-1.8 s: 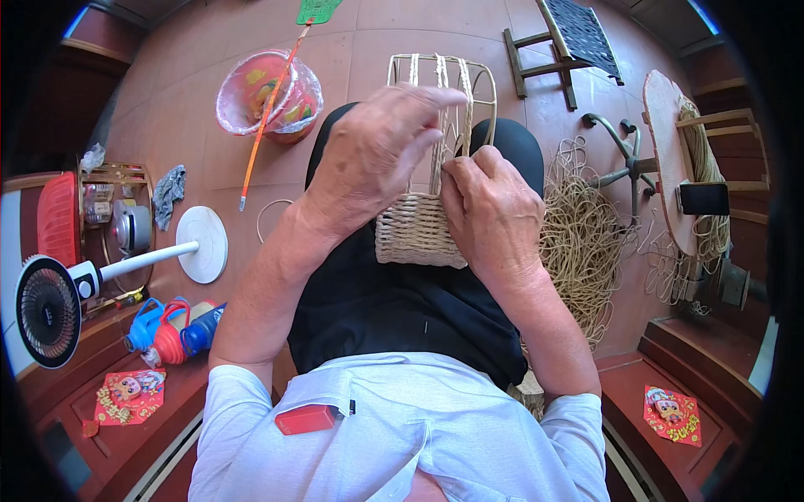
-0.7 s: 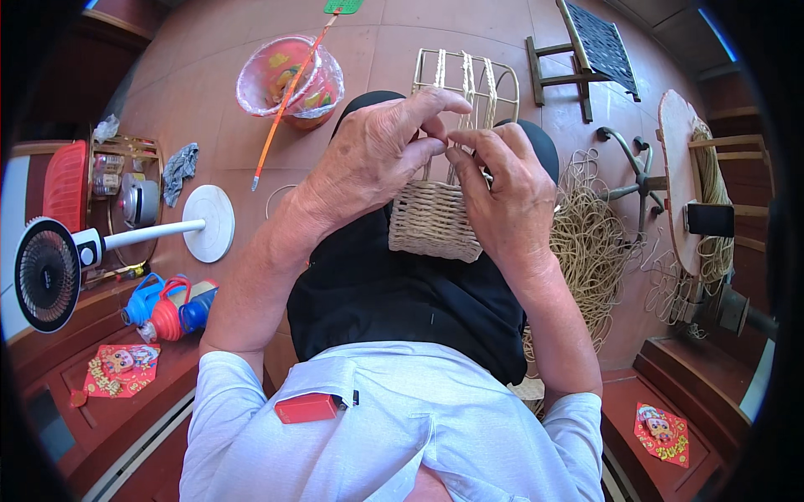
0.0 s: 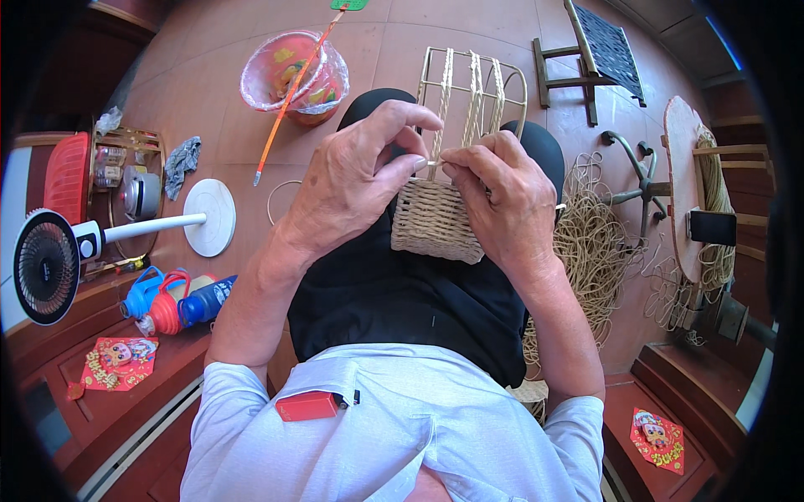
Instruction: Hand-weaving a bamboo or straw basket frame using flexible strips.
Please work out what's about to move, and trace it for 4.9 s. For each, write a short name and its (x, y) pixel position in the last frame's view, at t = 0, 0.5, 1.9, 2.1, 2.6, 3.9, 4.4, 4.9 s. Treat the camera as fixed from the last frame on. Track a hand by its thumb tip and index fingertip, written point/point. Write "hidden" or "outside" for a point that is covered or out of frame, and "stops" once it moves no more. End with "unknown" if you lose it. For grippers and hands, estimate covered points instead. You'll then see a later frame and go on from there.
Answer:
long straw weaving cord: (435, 162) (415, 170) (457, 187) (459, 187) (493, 195) (535, 200) (527, 127) (525, 161)
left hand: (412, 159)/(427, 123) (394, 165)/(401, 125) (402, 172)/(407, 171) (402, 175)/(403, 171) (398, 176)/(403, 159) unknown
right hand: (453, 170)/(454, 160) (437, 179)/(435, 171) (471, 197)/(465, 164) (471, 201)/(464, 168) (506, 207)/(504, 187) (507, 205)/(502, 198) (497, 185)/(514, 160) (531, 180)/(534, 158)

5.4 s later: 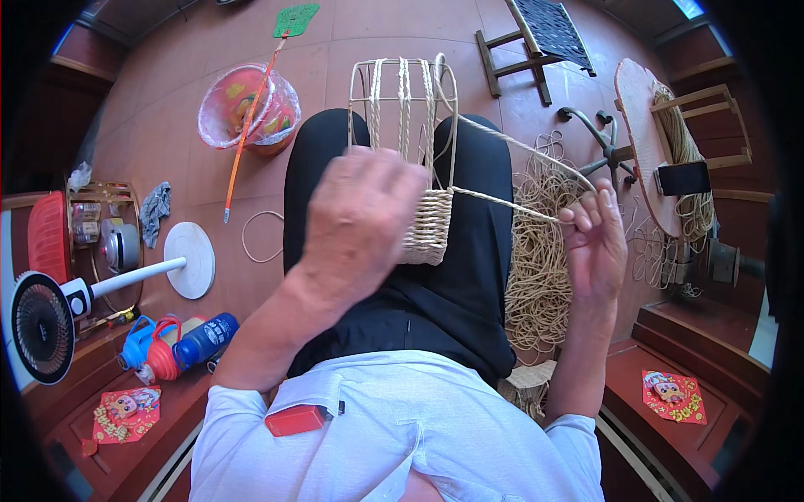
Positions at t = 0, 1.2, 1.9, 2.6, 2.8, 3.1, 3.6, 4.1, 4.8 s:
long straw weaving cord: (553, 163) (490, 188) (504, 180) (531, 173) (493, 138) (480, 129) (482, 140) (476, 142) (405, 162)
left hand: (413, 191)/(419, 175) (436, 189)/(431, 184) (437, 179)/(426, 174) (431, 177)/(417, 171) (431, 176)/(417, 172) (430, 170)/(416, 162) (440, 146)/(443, 97) (435, 155)/(446, 95) (352, 173)/(349, 159)
right hand: (609, 193)/(600, 177) (520, 184)/(530, 146) (617, 236)/(630, 221) (570, 198)/(571, 186) (535, 211)/(532, 186) (449, 207)/(440, 171) (434, 211)/(439, 178) (438, 207)/(440, 182) (422, 218)/(400, 181)

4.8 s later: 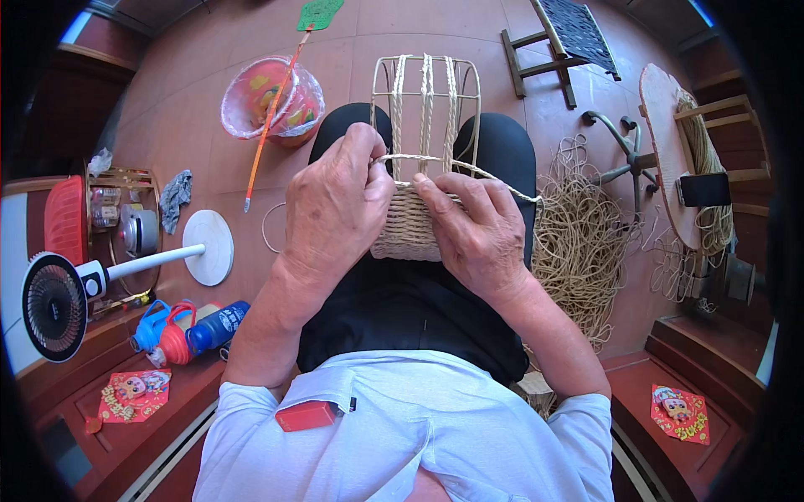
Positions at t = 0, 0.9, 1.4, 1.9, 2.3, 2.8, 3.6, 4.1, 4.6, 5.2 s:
partly woven basket with wire frame: (421, 162) (422, 159) (419, 161) (420, 161) (422, 159) (422, 160) (425, 150) (420, 150) (420, 148) (427, 145)
long straw weaving cord: (427, 158) (426, 154) (404, 166) (390, 163) (376, 164) (320, 157) (409, 164) (280, 175) (317, 160) (384, 175)
left hand: (374, 168)/(371, 153) (405, 159)/(403, 143) (362, 180)/(362, 144) (360, 179)/(359, 139) (353, 172)/(352, 142) (265, 132)/(289, 138) (372, 172)/(370, 164) (206, 152)/(210, 146) (274, 165)/(273, 168) (374, 178)/(369, 173)
right hand: (442, 216)/(422, 178) (413, 214)/(413, 177) (413, 212)/(411, 183) (401, 196)/(410, 188) (400, 191)/(402, 180) (396, 197)/(392, 187) (403, 198)/(395, 182) (409, 197)/(396, 184) (424, 194)/(410, 179) (412, 205)/(402, 188)

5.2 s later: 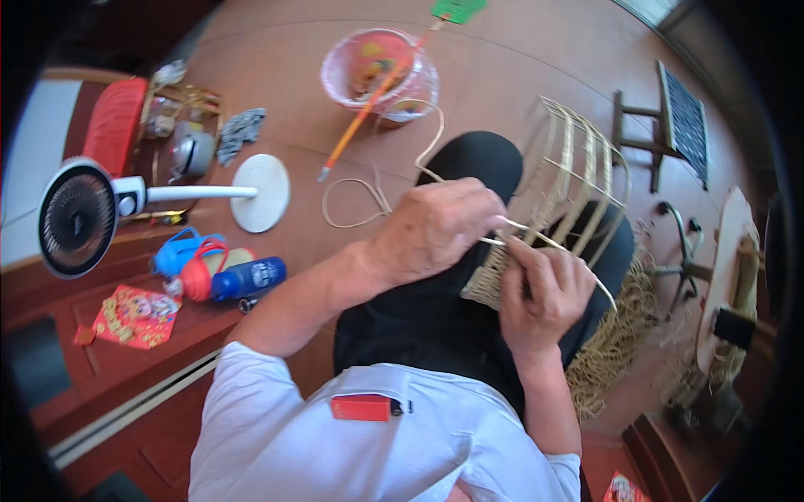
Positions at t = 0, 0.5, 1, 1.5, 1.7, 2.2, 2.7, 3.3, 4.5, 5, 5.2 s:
long straw weaving cord: (502, 223) (387, 203) (351, 233) (485, 235) (457, 226) (412, 222) (404, 223) (403, 224) (394, 227) (404, 222) (399, 218)
orange fly swatter with green head: (383, 85) (383, 85) (383, 85) (383, 85) (383, 85) (383, 85) (391, 78) (380, 34) (310, 42) (370, 73) (348, 87)
left hand: (492, 222)/(487, 214) (253, 171)/(251, 176) (186, 249)/(183, 254) (454, 238)/(456, 227) (430, 224)/(427, 236) (346, 165)/(334, 150) (360, 154)/(353, 152) (325, 131)/(322, 135) (332, 144)/(346, 152) (350, 154)/(350, 164) (332, 153)/(332, 158)
right hand: (513, 260)/(514, 243) (507, 257)/(508, 244) (510, 261)/(510, 248) (517, 259)/(516, 247) (522, 262)/(518, 249) (523, 260)/(519, 246) (527, 262)/(522, 248) (540, 257)/(535, 244) (529, 245)/(532, 238) (541, 252)/(537, 240) (533, 253)/(526, 241)

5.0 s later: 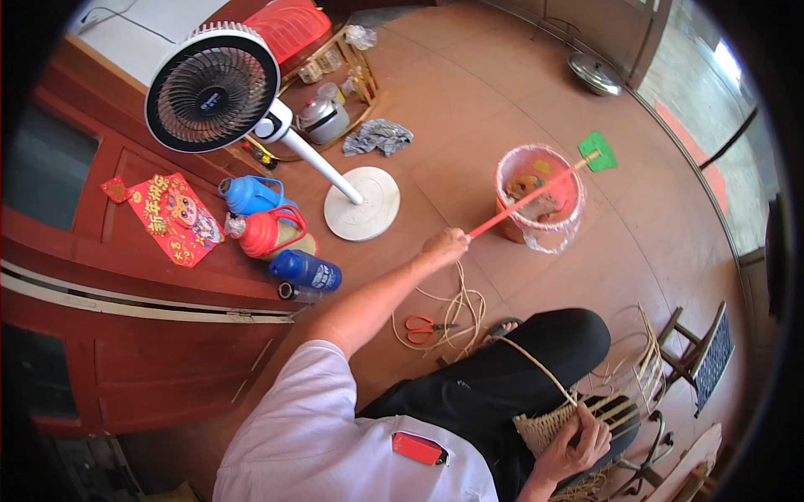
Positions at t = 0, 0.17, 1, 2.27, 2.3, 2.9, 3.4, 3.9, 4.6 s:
long straw weaving cord: (500, 338) (503, 335) (555, 343) (564, 342) (565, 342) (568, 341) (584, 354) (582, 458) (542, 455)
left hand: (470, 238)/(461, 244) (468, 235)/(462, 237) (566, 377)/(557, 379) (571, 382)/(571, 384) (572, 382)/(572, 385) (575, 388)/(576, 395) (570, 401)/(577, 387) (577, 384)/(570, 384) (575, 370)/(573, 372)
right hand: (579, 416)/(582, 406) (575, 414)/(577, 404) (571, 408)/(574, 399) (574, 407)/(579, 398) (574, 408)/(580, 398) (580, 392)/(585, 394) (572, 412)/(574, 410) outside (544, 477)/(562, 472)

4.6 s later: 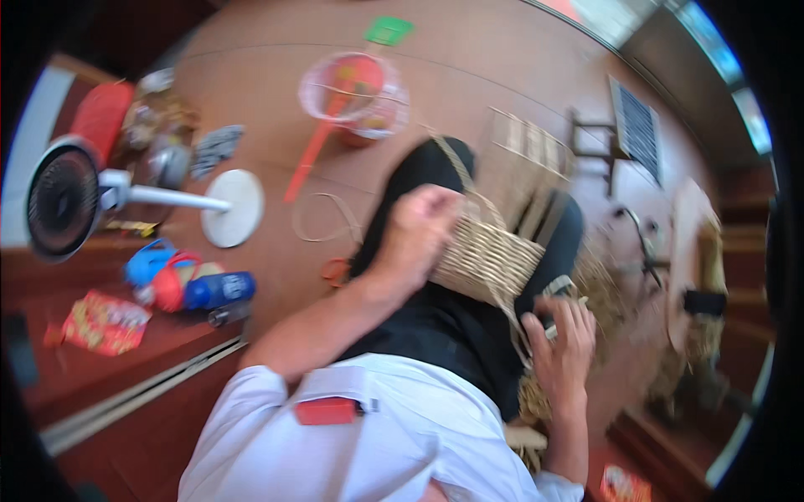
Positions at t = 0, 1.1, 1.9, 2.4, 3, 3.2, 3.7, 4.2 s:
long straw weaving cord: (502, 301) (546, 330) (513, 279) (517, 146) (523, 197) (526, 215) (601, 180) (497, 175)
left hand: (462, 201)/(465, 205) (468, 203)/(471, 207) (467, 208)/(473, 215) (471, 206)/(483, 215) (464, 204)/(477, 213) (452, 198)/(461, 197) (492, 221)/(490, 217) (495, 228)/(495, 220)
right hand: (528, 322)/(544, 307) (547, 417)/(555, 414) (497, 336)/(489, 324) (509, 221)/(510, 167) (539, 222)/(537, 204) (557, 248)/(560, 237) (649, 237)/(658, 228) (545, 244)/(555, 208)

